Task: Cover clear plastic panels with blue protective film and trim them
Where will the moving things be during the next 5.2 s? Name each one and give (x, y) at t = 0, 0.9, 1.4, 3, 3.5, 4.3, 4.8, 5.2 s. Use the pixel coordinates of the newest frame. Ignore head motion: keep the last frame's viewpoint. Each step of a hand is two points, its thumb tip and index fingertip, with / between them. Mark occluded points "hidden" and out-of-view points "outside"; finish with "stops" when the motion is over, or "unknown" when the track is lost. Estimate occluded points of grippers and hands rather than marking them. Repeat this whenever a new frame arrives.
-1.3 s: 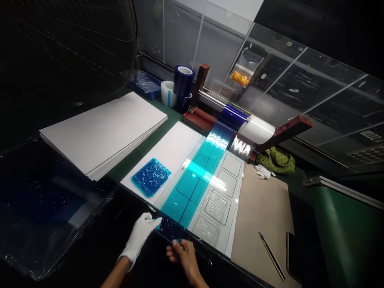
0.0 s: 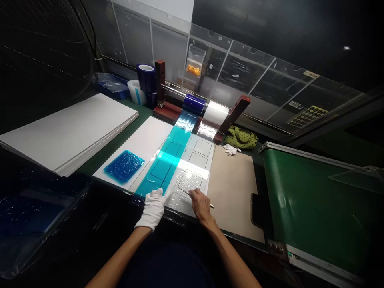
slim craft knife: (200, 199) (202, 199) (225, 218) (203, 195) (200, 203) (174, 187) (160, 178) (168, 182)
clear panel with wrinkled film: (181, 202) (181, 202) (179, 208) (162, 159) (165, 163) (163, 170) stops
left hand: (164, 197)/(166, 194) (160, 221)/(165, 200) (163, 210)/(171, 206) (162, 162)/(159, 161) (162, 155)/(159, 155) (144, 184)/(147, 179) (130, 188)/(121, 182) (130, 198)/(134, 201)
right hand: (194, 195)/(190, 196) (197, 197)/(194, 200) (217, 211)/(213, 212) (202, 194)/(199, 193) (201, 203)/(199, 204) (172, 184)/(165, 182) (152, 176)/(149, 177) (160, 180)/(156, 181)

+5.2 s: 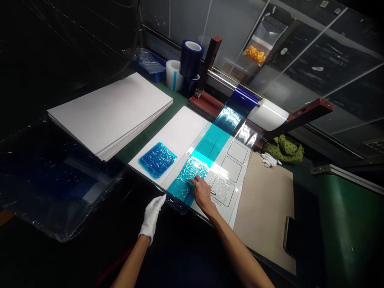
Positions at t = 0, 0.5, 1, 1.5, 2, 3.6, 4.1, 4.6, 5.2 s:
slim craft knife: (203, 187) (222, 204) (197, 177) (200, 177) (230, 200) (258, 218) stops
blue film offcut: hidden (179, 191) (180, 194) (162, 181) (152, 164) hidden hidden hidden hidden
left hand: (165, 197)/(165, 197) (169, 197)/(168, 196) (169, 196)/(169, 200) (146, 182)/(145, 186) (144, 154)/(144, 155) unknown
right hand: (194, 183)/(188, 182) (218, 199)/(211, 193) (194, 175)/(190, 172) (199, 178)/(196, 175) (229, 201)/(227, 197) outside outside unknown

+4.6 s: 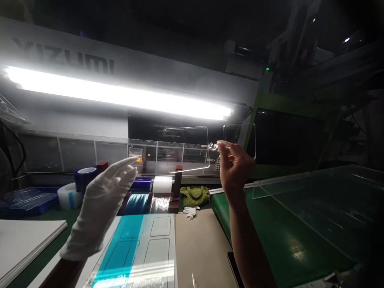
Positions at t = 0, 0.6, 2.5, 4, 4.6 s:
clear plastic panel: (188, 149) (179, 155) (163, 156) (144, 246) outside
clear plastic panel: (239, 142) (246, 148) (214, 192) (196, 256) (186, 269)
clear plastic sprue: (214, 146) (215, 154) (190, 178) (172, 250) (156, 279)
left hand: (136, 170)/(135, 156) (130, 132)/(147, 117) (24, 153)/(82, 140) unknown
right hand: (220, 144)/(217, 144) (224, 155)/(219, 153) (194, 192)/(187, 190) (178, 253)/(178, 259) outside/(167, 253)

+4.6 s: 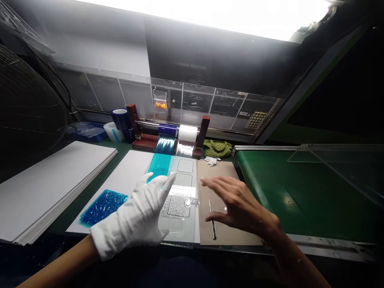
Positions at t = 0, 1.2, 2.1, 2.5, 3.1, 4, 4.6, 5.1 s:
slim craft knife: (212, 220) (212, 220) (212, 220) (212, 220) (212, 220) (219, 202) (211, 242) (207, 246)
clear plastic panel: (173, 210) (164, 210) (166, 220) (162, 221) (167, 203) (187, 207) (192, 242) (189, 247)
clear plastic panel: (215, 200) (203, 207) (202, 217) (202, 212) (205, 175) (207, 178) stops
clear plastic sprue: (192, 202) (186, 209) (185, 211) (183, 215) (192, 194) (199, 178) stops
left hand: (170, 222)/(176, 174) (153, 233)/(163, 198) (171, 255)/(166, 192) (151, 250)/(167, 192) (176, 210)/(159, 190) (194, 229)/(191, 187) (192, 280)/(200, 207) (190, 287)/(202, 210)
right hand: (204, 221)/(199, 186) (206, 229)/(189, 181) (207, 239)/(201, 187) (208, 238)/(198, 186) (202, 186)/(211, 166) (219, 202)/(214, 204) outside/(202, 253) outside/(198, 263)

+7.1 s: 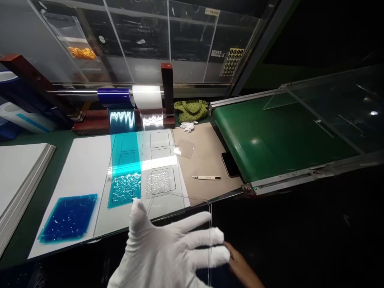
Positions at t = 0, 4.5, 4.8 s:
clear plastic panel: (180, 236) (158, 160) (158, 160)
clear plastic panel: (185, 149) (178, 160) (184, 195)
clear plastic sprue: (176, 150) (174, 172) (201, 196)
left hand: (136, 203)/(213, 218) (170, 205)/(141, 185) (184, 204)/(155, 176)
right hand: (226, 252)/(216, 236) (172, 165)/(171, 168) (206, 175)/(198, 176)

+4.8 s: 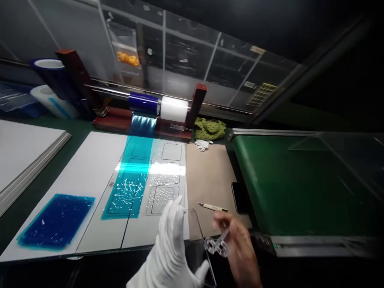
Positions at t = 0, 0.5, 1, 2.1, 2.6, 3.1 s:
clear plastic panel: (198, 240) (211, 258) (213, 256) hidden hidden (171, 237)
clear plastic sprue: (217, 245) (228, 244) (230, 248) hidden hidden hidden
left hand: (196, 251)/(175, 211) (206, 269)/(219, 222) (210, 265)/(221, 226) unknown
right hand: (232, 225)/(220, 220) (234, 236)/(220, 240) (246, 236)/(228, 244) unknown

